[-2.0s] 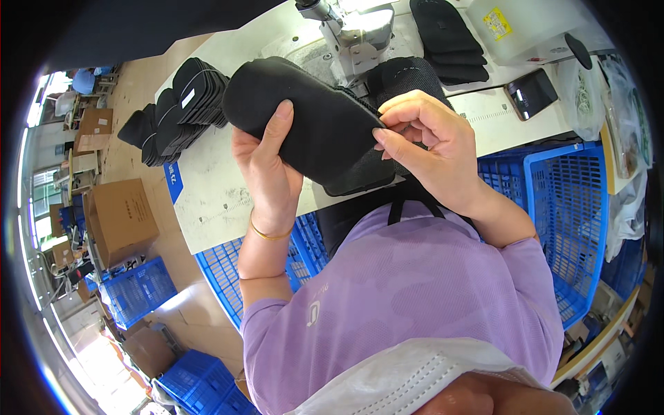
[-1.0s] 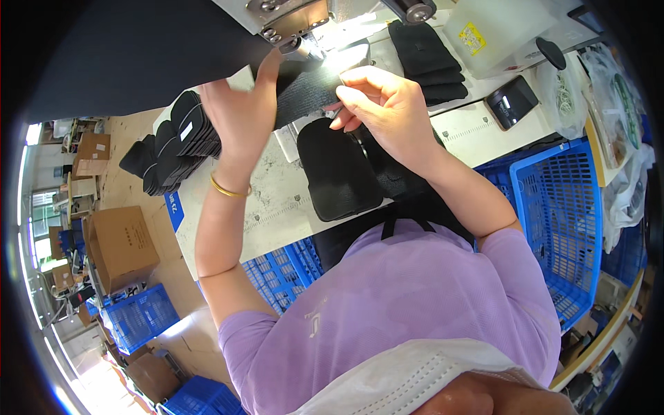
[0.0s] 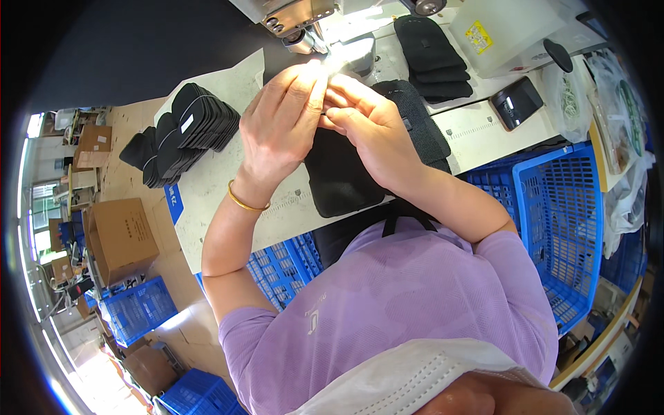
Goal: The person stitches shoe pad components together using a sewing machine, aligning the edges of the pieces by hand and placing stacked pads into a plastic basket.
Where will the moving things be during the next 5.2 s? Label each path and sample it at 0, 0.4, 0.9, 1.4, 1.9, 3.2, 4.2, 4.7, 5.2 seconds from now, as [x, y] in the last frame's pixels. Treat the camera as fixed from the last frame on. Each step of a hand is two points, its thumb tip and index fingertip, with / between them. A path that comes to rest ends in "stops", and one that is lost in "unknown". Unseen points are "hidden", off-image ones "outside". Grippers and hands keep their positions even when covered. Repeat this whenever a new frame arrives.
black layered shoe pad: [282, 60] [276, 57] [276, 59] [292, 75] [305, 96] [247, 76] [301, 97] [304, 85] [317, 87]
left hand: [313, 102]/[320, 75] [317, 90]/[317, 72] [321, 93]/[321, 77] [318, 114]/[332, 82] [328, 139]/[340, 123] [307, 78]/[314, 59] [306, 147]/[322, 115] [340, 130]/[346, 88] [343, 111]/[333, 77]
right hand: [330, 111]/[310, 77] [327, 116]/[311, 73] [336, 114]/[317, 78] [338, 115]/[318, 96] [360, 125]/[350, 137] [352, 87]/[339, 100] [331, 140]/[313, 127] [356, 115]/[333, 101] [349, 107]/[328, 93]

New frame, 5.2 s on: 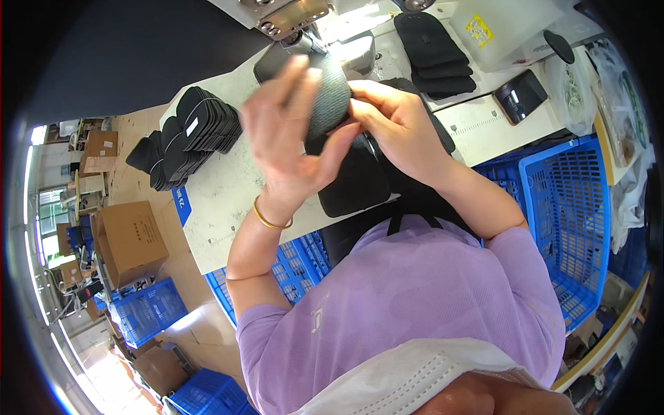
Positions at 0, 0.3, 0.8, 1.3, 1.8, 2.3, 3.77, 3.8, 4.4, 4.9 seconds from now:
black fabric shoe pad: [355, 176] [355, 176] [348, 159] [307, 151] [289, 158] [292, 154] [288, 74] [289, 73] [274, 58] [269, 56]
black mesh shoe pad piece: [423, 112] [423, 112] [397, 129] [367, 144] [320, 123] [312, 117] hidden hidden hidden hidden
left hand: [343, 111]/[331, 78] [269, 44]/[280, 39] [342, 153]/[304, 117] [311, 136]/[299, 112] [282, 149]/[266, 129] [282, 130]/[265, 112] [317, 111]/[322, 88] [316, 112]/[323, 88] [300, 98]/[311, 71] [304, 82]/[309, 61]
right hand: [349, 107]/[328, 94] [405, 134]/[425, 91] [426, 113]/[432, 86] [362, 130]/[348, 116] [367, 151]/[373, 148] [370, 148]/[374, 139] [343, 123]/[322, 95] [340, 128]/[319, 98] [315, 120]/[301, 77] [309, 114]/[299, 68]

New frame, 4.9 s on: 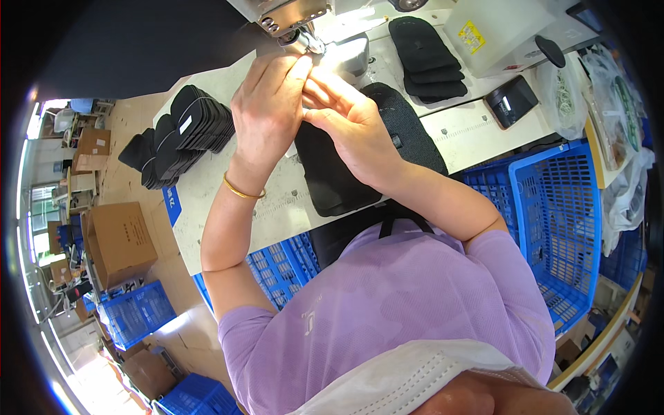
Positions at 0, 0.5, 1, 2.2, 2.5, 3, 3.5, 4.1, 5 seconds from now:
black fabric shoe pad: [270, 50] [300, 90] [301, 84] [260, 81] [245, 75] [244, 76] [277, 79] [305, 95] [303, 89]
left hand: [300, 82]/[306, 61] [289, 90]/[306, 66] [321, 109]/[332, 80] [315, 97]/[318, 79] [305, 86]/[310, 64] [304, 79]/[309, 59] [256, 90]/[271, 62] [331, 144]/[337, 106] [276, 95]/[258, 71]
right hand: [304, 112]/[296, 67] [314, 111]/[304, 74] [355, 110]/[342, 107] [338, 78]/[330, 94] [345, 91]/[335, 95] [350, 101]/[341, 107] [343, 113]/[333, 110] [347, 119]/[327, 110] [352, 89]/[333, 87]

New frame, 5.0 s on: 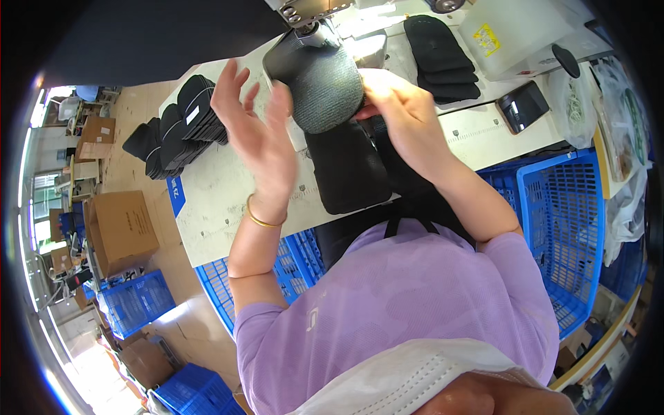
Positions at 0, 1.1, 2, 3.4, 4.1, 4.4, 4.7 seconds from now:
black fabric shoe pad: [350, 166] [324, 133] [302, 112] [306, 63] [284, 49] [280, 49] [318, 62]
black mesh shoe pad piece: [399, 161] [388, 98] hidden hidden hidden hidden hidden
left hand: [289, 87]/[271, 62] [314, 130]/[310, 108] [286, 94]/[269, 71] [325, 106]/[335, 79] [320, 89]/[328, 66] [323, 85]/[325, 73] [307, 74]/[315, 48]
right hand: [367, 86]/[347, 82] [412, 94]/[408, 74] [369, 130]/[358, 122] [339, 125]/[320, 93] [324, 107]/[308, 69] [328, 102]/[311, 67] [329, 99]/[312, 65]

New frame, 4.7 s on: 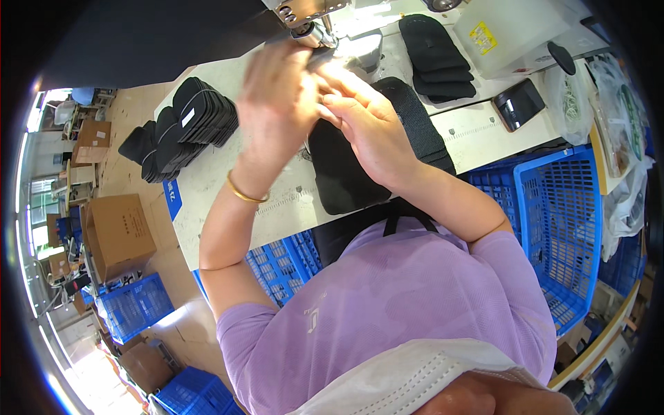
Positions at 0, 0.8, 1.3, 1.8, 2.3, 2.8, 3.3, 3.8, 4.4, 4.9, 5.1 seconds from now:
black fabric shoe pad: [314, 62] [312, 84] [305, 93] [294, 89] [272, 72] [253, 65] [287, 47] [305, 84] [313, 87] [303, 60] [308, 74]
left hand: [304, 74]/[312, 49] [330, 106]/[336, 73] [339, 139]/[349, 119] [335, 126]/[342, 104] [324, 100]/[333, 77] [318, 79]/[325, 56] [317, 70]/[324, 51] [293, 112]/[314, 84] [339, 132]/[348, 96] [322, 98]/[340, 70] [336, 97]/[340, 70]
right hand: [326, 99]/[309, 66] [367, 110]/[346, 100] [361, 118]/[357, 122] [367, 104]/[353, 112] [359, 74]/[349, 96] [369, 82]/[353, 90] [359, 94]/[345, 107] [320, 120]/[307, 96] [359, 107]/[337, 97] [353, 89]/[331, 80] [354, 91]/[333, 81]

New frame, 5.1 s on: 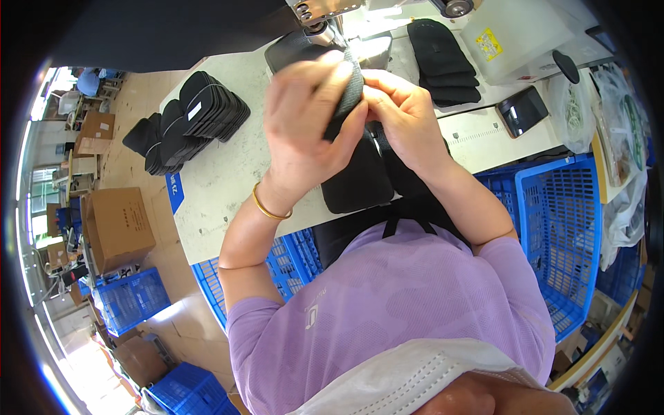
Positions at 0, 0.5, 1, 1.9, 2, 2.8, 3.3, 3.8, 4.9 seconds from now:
black fabric shoe pad: [359, 174] [359, 174] [345, 164] [303, 135] [302, 118] [326, 70] [318, 62] [306, 59] [289, 54]
black mesh shoe pad piece: [403, 161] [403, 161] [428, 109] hidden hidden hidden hidden hidden hidden
left hand: [343, 97]/[348, 70] [282, 26]/[274, 29] [342, 154]/[309, 122] [288, 118]/[267, 97] [293, 97]/[277, 76] [304, 58]/[289, 37] [326, 106]/[337, 83] [322, 104]/[334, 80] [333, 87]/[336, 70]
right hand: [361, 91]/[341, 80] [406, 139]/[423, 102] [446, 108]/[463, 89] [375, 141]/[373, 130] [371, 136]/[363, 128] [359, 82]/[350, 82] [348, 117]/[330, 91] [338, 119]/[319, 85] [342, 104]/[324, 68]

